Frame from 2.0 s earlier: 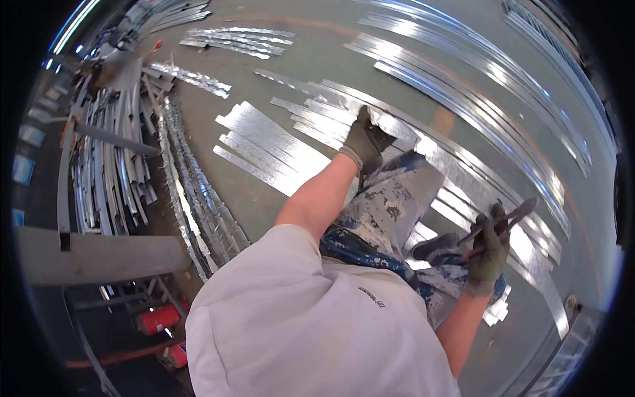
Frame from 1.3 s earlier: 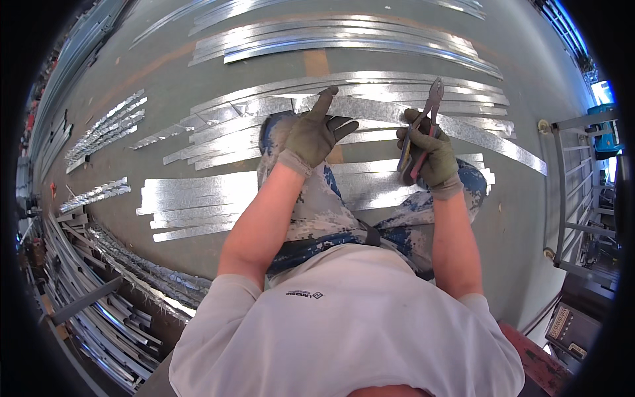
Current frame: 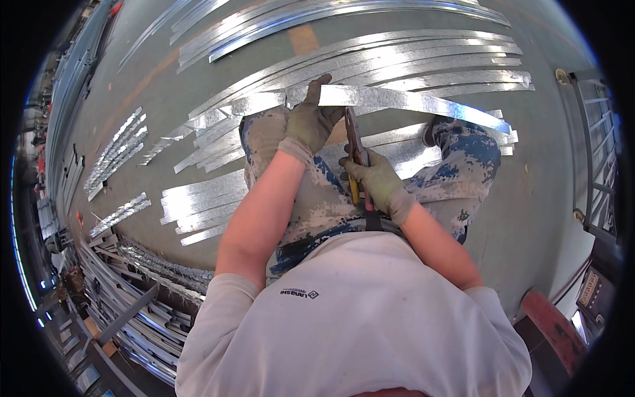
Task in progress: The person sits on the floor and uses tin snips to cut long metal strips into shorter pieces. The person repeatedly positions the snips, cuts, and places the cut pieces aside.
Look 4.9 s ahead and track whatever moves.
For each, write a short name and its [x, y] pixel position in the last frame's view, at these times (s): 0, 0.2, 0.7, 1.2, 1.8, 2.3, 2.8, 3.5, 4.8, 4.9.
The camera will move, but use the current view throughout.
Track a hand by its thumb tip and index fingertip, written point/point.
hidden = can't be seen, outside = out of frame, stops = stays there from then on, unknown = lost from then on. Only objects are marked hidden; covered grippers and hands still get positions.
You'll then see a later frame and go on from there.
long galvanized metal strip: [335, 95] [338, 95] [327, 96] [331, 96] [332, 99] [333, 97] [336, 99] [336, 98] [361, 94] [364, 95]
pliers with red and yellow handles: [356, 149] [355, 149] [357, 146] [355, 145] [353, 149] [353, 148] [349, 146] [356, 151] [378, 144] [379, 144]
left hand: [315, 83]/[328, 78] [320, 92]/[329, 78] [294, 86]/[325, 81] [298, 88]/[325, 82] [304, 86]/[324, 84] [305, 86]/[324, 83] [298, 84]/[321, 85] [293, 86]/[320, 85] [350, 79]/[368, 83] [352, 80]/[368, 84]
right hand: [344, 162]/[345, 159] [343, 161]/[345, 159] [343, 157]/[346, 154] [342, 156]/[345, 153] [341, 158]/[343, 157] [341, 156]/[343, 156] [339, 156]/[342, 156] [345, 166]/[338, 160] [382, 159]/[354, 151] [380, 159]/[353, 152]

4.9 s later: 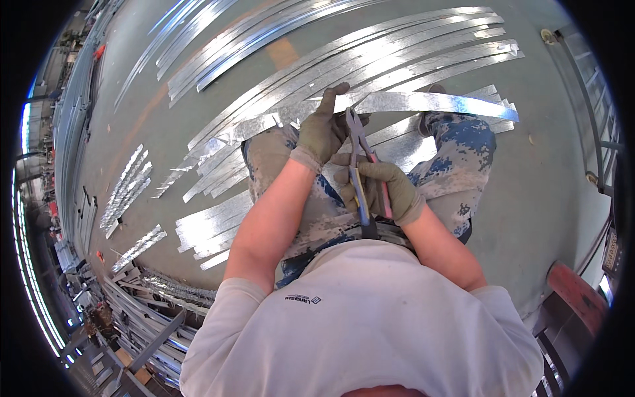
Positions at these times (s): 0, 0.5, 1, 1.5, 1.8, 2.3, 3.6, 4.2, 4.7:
long galvanized metal strip: [342, 102] [307, 107] [307, 108] [331, 103] [331, 101] [328, 97] [348, 96] [331, 97] [322, 97]
pliers with red and yellow handles: [361, 151] [368, 152] [367, 150] [363, 150] [359, 149] [376, 145] [391, 138] [387, 137] [393, 155]
left hand: [326, 91]/[346, 89] [321, 92]/[339, 86] [321, 93]/[339, 87] [312, 96]/[330, 88] [307, 95]/[324, 85] [299, 92]/[316, 85] [297, 97]/[312, 87] [270, 113]/[281, 95] [280, 108]/[288, 93]
right hand: [364, 166]/[338, 162] [359, 172]/[358, 167] [357, 164]/[358, 163] [358, 166]/[345, 167] [355, 163]/[339, 162] [365, 163]/[363, 156] [381, 152]/[377, 147] [393, 164]/[360, 157] [390, 166]/[373, 158]

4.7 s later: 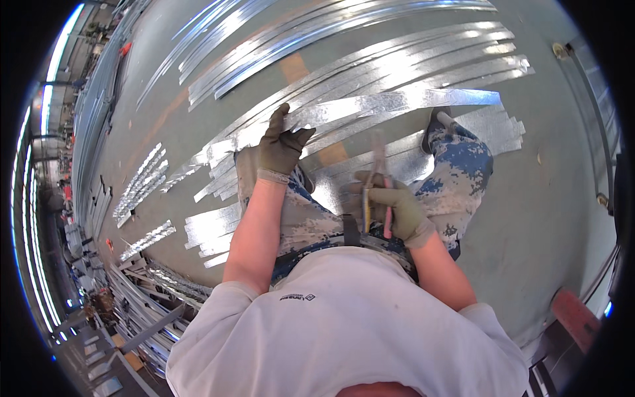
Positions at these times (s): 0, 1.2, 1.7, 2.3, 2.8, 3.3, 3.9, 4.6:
long galvanized metal strip: [317, 113] [254, 129] [304, 118] [324, 121] [295, 132] [296, 133] [294, 134] [290, 136]
pliers with red and yellow handles: [378, 173] [398, 85] [403, 101] [371, 156] [348, 171] [349, 168] [348, 170] [338, 178]
left hand: [277, 122]/[287, 108] [230, 142]/[248, 114] [271, 121]/[295, 97] [299, 110]/[324, 105] [304, 111]/[331, 107] [305, 112]/[332, 108] [304, 112]/[331, 109] [297, 114]/[327, 113]
right hand: [373, 183]/[360, 175] [386, 80]/[376, 68] [387, 100]/[381, 87] [359, 170]/[359, 160] [338, 191]/[343, 184] [339, 185]/[345, 179] [338, 188]/[347, 179] [325, 198]/[323, 191]

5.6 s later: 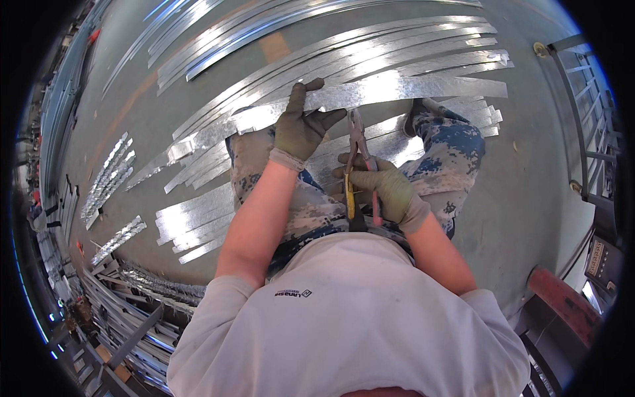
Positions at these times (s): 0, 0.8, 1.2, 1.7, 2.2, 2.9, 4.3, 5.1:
long galvanized metal strip: [317, 99] [332, 97] [333, 98] [335, 97] [321, 98] [315, 100] [328, 92] [316, 97]
pliers with red and yellow handles: [360, 152] [376, 138] [374, 140] [375, 143] [370, 144] [363, 148] [381, 138] [370, 141]
left hand: [294, 87]/[319, 85] [288, 91]/[309, 84] [288, 91]/[309, 84] [281, 96]/[301, 82] [270, 105]/[285, 85] [317, 110]/[346, 97] [343, 84]/[359, 77] [332, 91]/[347, 79]
right hand: [351, 174]/[342, 162] [364, 155]/[364, 148] [367, 158]/[366, 151] [366, 161]/[359, 154] [374, 170]/[345, 159] [368, 171]/[341, 160] [371, 155]/[370, 149] [367, 157]/[349, 148]

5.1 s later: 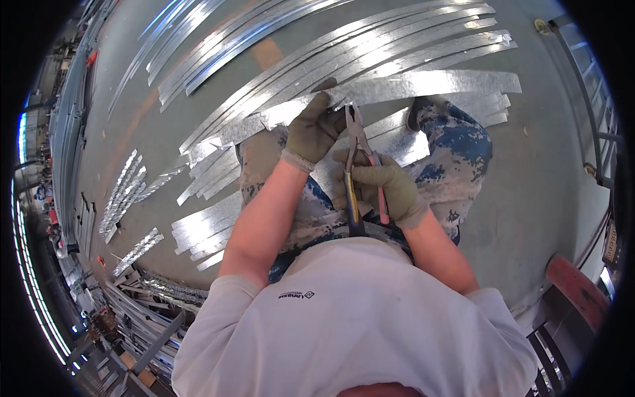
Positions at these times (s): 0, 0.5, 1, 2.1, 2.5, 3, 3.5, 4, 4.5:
long galvanized metal strip: [303, 105] [299, 108] [333, 92] [326, 106] [332, 97] [313, 107] [283, 129] [334, 106] [338, 111]
pliers with red and yellow handles: [360, 147] [362, 152] [378, 149] [470, 87] [484, 73] [465, 83] [452, 84] [429, 91] [428, 93]
left hand: [318, 98]/[333, 83] [315, 100]/[332, 83] [312, 94]/[326, 81] [297, 105]/[307, 88] [301, 96]/[312, 79] [286, 108]/[292, 92] [301, 136]/[312, 97] [317, 107]/[327, 91] [317, 110]/[321, 94]
right hand: [357, 165]/[340, 156] [362, 176]/[337, 161] [372, 174]/[361, 155] [454, 109]/[450, 78] [476, 98]/[467, 65] [449, 101]/[443, 65] [438, 106]/[431, 73] [419, 104]/[412, 80] [419, 106]/[412, 88]

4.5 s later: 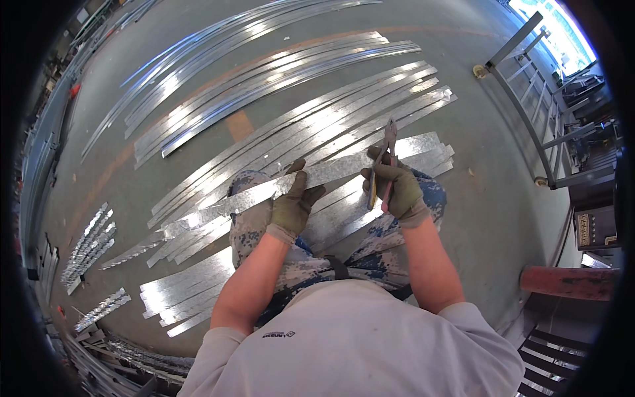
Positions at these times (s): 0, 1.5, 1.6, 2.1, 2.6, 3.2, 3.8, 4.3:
long galvanized metal strip: [316, 175] [308, 173] [307, 173] [296, 177] [295, 177] [303, 174] stops
pliers with red and yellow handles: [386, 154] [341, 213] [340, 213] [340, 211] [341, 210] [340, 209] [336, 210] [334, 211]
left hand: [299, 175]/[299, 162] [292, 167]/[305, 158] [294, 167]/[306, 158] [313, 187]/[309, 163] [314, 191]/[307, 160] [286, 169]/[306, 159] [283, 172]/[304, 162] [278, 173]/[298, 161]
right hand: [380, 165]/[373, 152] [337, 241]/[335, 216] [337, 239]/[335, 215] [337, 235]/[336, 212] [336, 233]/[339, 210] [333, 227]/[339, 221] [332, 235]/[328, 226] [330, 237]/[324, 231]

